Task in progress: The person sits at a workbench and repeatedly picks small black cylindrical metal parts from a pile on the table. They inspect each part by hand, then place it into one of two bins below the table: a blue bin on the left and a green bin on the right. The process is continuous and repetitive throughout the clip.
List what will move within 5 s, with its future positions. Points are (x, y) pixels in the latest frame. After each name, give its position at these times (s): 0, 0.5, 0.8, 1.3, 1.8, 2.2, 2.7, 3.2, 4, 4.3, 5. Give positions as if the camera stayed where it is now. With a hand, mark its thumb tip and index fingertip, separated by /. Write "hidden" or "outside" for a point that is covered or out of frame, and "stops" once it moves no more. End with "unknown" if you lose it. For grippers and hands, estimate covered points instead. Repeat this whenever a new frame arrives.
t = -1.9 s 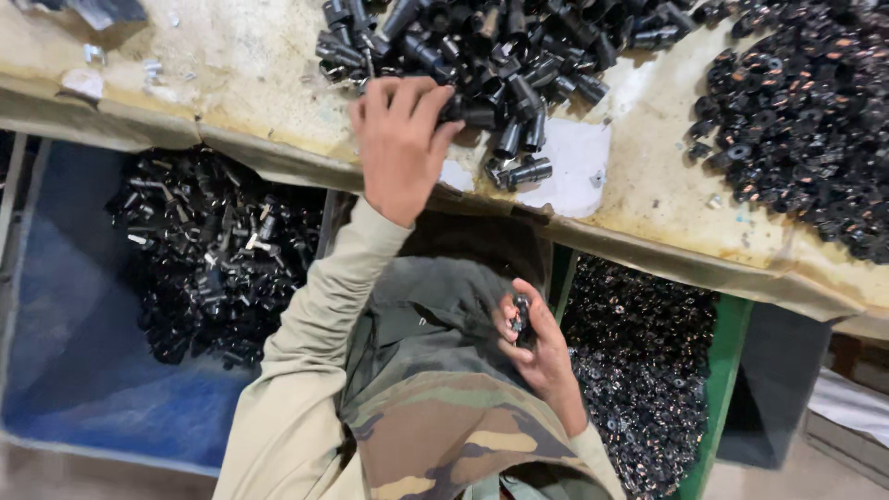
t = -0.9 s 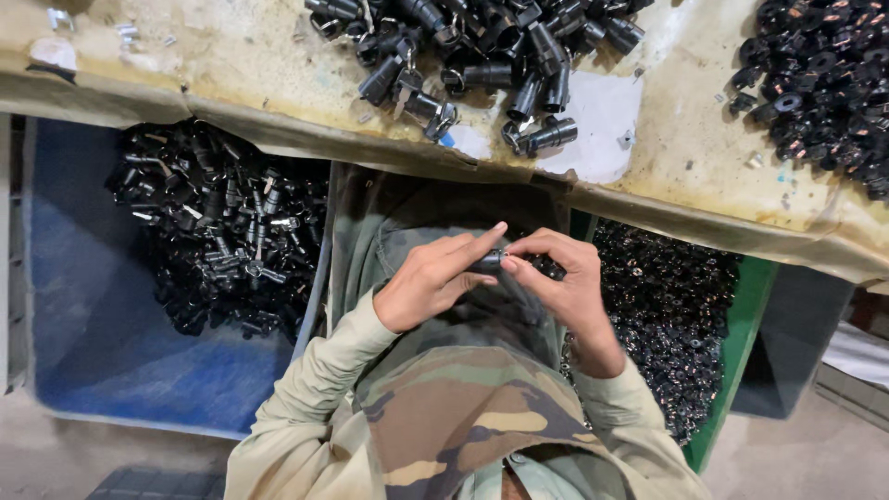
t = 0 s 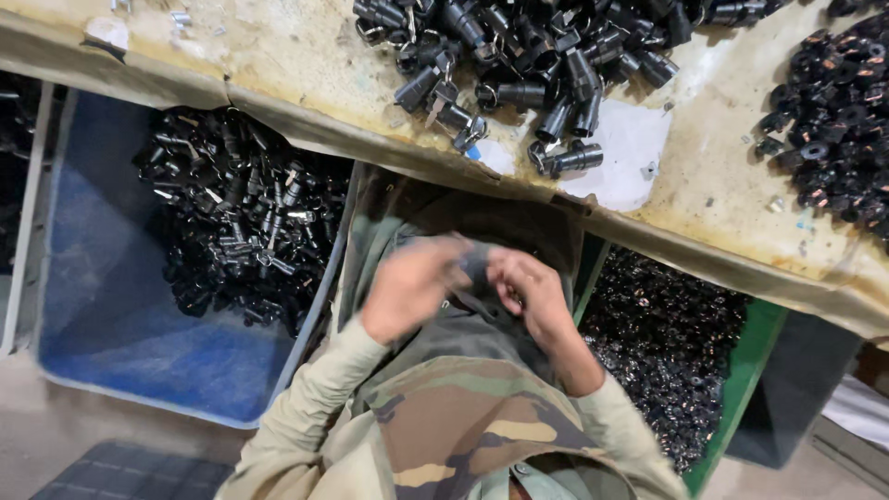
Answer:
black cylindrical lock barrel: (415, 89) (421, 78) (421, 43) (493, 273) (485, 287) (428, 243) hidden hidden hidden hidden hidden
black cylindrical lock barrel: (576, 158) (576, 158) (576, 158) (576, 158) (576, 158) (576, 158) (514, 227) (458, 289) (487, 298) (411, 242) hidden
black cylindrical lock barrel: (453, 118) (453, 118) (453, 118) (453, 118) (453, 118) (453, 118) (453, 118) (453, 118) (453, 118) (453, 118) (432, 129)
small black round contact caps: (511, 292) (532, 311) (530, 309) (532, 299) (526, 295) (509, 282) (525, 303) (549, 303) (520, 282) (510, 274) (529, 296)
left hand: (461, 275)/(462, 244) (420, 109)/(407, 65) (442, 80)/(412, 25) (502, 300)/(516, 247) (481, 304)/(497, 240) (428, 242)/(432, 216) (589, 178)/(601, 134) (473, 311)/(478, 267) (487, 316)/(506, 261) (417, 248)/(415, 224) (444, 150)/(432, 103)
right hand: (510, 270)/(499, 266) (552, 303)/(516, 284) (522, 316)/(519, 302) (505, 307)/(515, 300) (502, 287)/(508, 275) (514, 282)/(504, 263) (525, 306)/(509, 291) (552, 308)/(546, 287) (500, 306)/(502, 296) (508, 289)/(495, 276) (531, 305)/(532, 285)

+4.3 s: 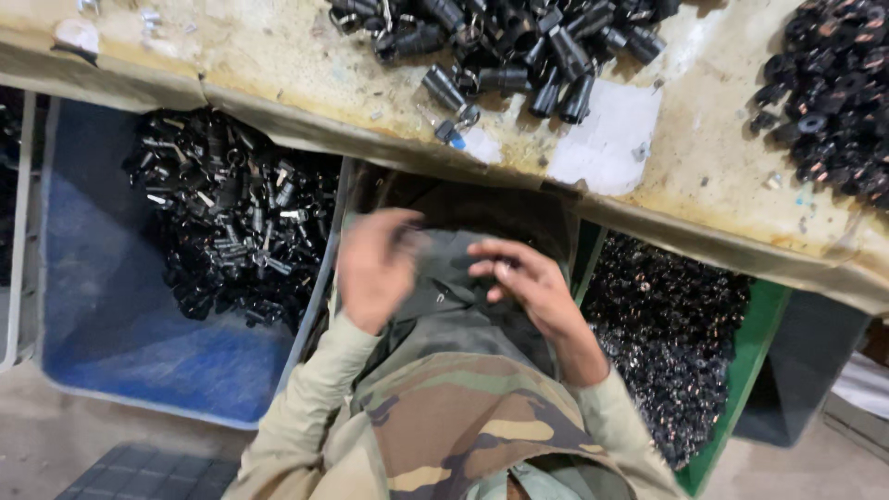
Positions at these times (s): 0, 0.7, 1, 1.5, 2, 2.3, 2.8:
black cylindrical lock barrel: (444, 90) (411, 119) (476, 259) (482, 262) (426, 104) (415, 184) (490, 269)
small black round contact caps: (506, 264) (527, 285) (527, 274) hidden hidden hidden hidden
left hand: (409, 242)/(406, 217) (429, 140)/(413, 92) (490, 291)/(501, 242) (482, 284)/(502, 229) (439, 100)/(429, 72) (437, 186)/(421, 156) (492, 292)/(511, 232)
right hand: (505, 279)/(490, 267) (530, 294)/(529, 274) (527, 273)/(533, 261) (797, 140)/(828, 120) (507, 283)/(494, 269) (523, 283)/(522, 267) (503, 280)/(499, 268)

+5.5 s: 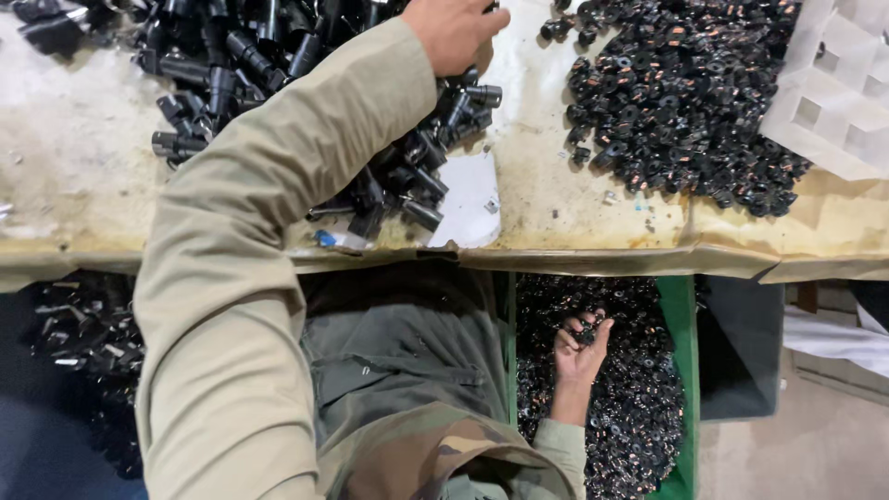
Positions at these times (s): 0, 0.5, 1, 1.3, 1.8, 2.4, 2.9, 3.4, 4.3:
black cylindrical lock barrel: hidden hidden (427, 50) (404, 322) (389, 358) (411, 348) (276, 336) hidden hidden
black cylindrical lock barrel: (355, 178) (355, 178) (355, 178) (355, 178) (355, 178) (355, 178) (355, 178) (310, 207) (407, 342)
small black round contact caps: (585, 333) (563, 321) (563, 340) (489, 340) (543, 244) (466, 338) (452, 349) (479, 369) (460, 337)
right hand: (625, 303)/(610, 294) (600, 290)/(588, 276) (602, 327)/(579, 309) (508, 323)/(484, 316) (506, 248)/(520, 224) (431, 349)/(432, 331) (437, 342)/(422, 323) (495, 338)/(455, 339) (424, 347)/(432, 327)

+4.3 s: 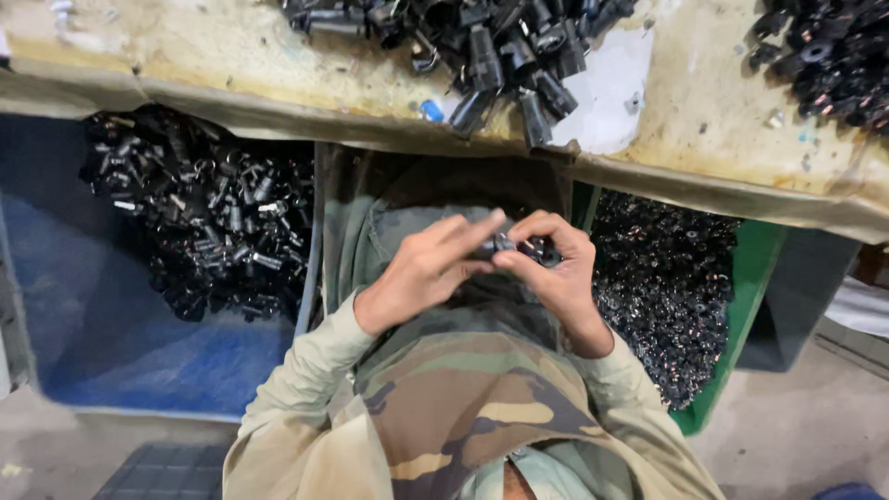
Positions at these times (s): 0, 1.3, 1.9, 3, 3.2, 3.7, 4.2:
black cylindrical lock barrel: (336, 21) outside (480, 241) hidden hidden hidden hidden
black cylindrical lock barrel: hidden hidden hidden outside outside (406, 185) (491, 266)
small black round contact caps: (542, 251) (540, 278) (532, 242) (530, 253) (533, 277) (518, 268) hidden
left hand: (481, 271)/(498, 214) (311, 20)/outside (486, 267)/(498, 206) outside outside (443, 214)/(434, 188) (492, 288)/(512, 242)
right hand: (500, 255)/(512, 236) (554, 255)/(522, 255) (499, 249)/(501, 234) (540, 235)/(514, 218) (532, 257)/(518, 244) (497, 275)/(500, 265) (808, 54)/(790, 50)

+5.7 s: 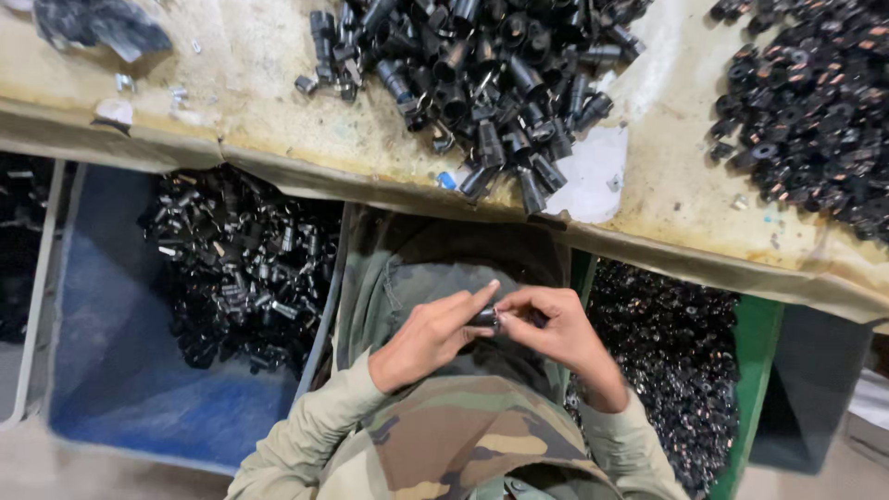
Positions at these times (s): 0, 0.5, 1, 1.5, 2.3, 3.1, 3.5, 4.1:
black cylindrical lock barrel: (482, 318) (375, 261) hidden hidden hidden hidden hidden hidden
black cylindrical lock barrel: (476, 182) (476, 182) (467, 183) (504, 287) (480, 306) hidden hidden hidden
black cylindrical lock barrel: hidden hidden hidden (486, 162) (486, 162) (451, 134) (420, 202) (488, 311)
small black round contact caps: (528, 317) (494, 307) (514, 316) (521, 310) hidden (539, 329) (503, 338) (519, 313)
left hand: (476, 329)/(496, 276) (385, 263)/(375, 242) (474, 193)/(454, 167) (499, 307)/(522, 258) (478, 317)/(482, 281) (455, 153)/(436, 113) (434, 236)/(435, 203) (482, 325)/(495, 266)
right hand: (500, 315)/(499, 301) (508, 316)/(497, 299) (523, 325)/(517, 302) (528, 316)/(521, 304) (505, 304)/(501, 291) (541, 325)/(522, 309) (502, 345)/(505, 332) (503, 309)/(504, 301)

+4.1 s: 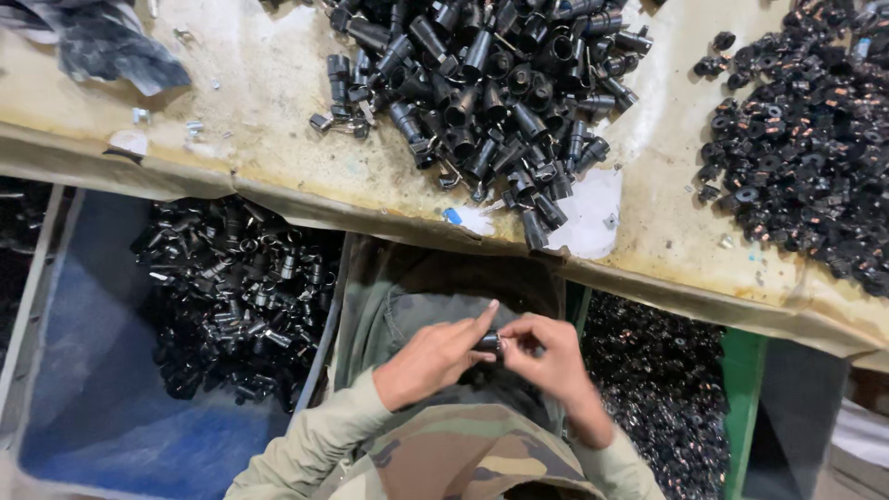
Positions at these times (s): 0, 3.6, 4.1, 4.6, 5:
right hand: (501, 339)/(502, 331) (560, 109)/(569, 98) (556, 97)/(562, 89) (551, 113)/(565, 101) (568, 82)/(577, 65)

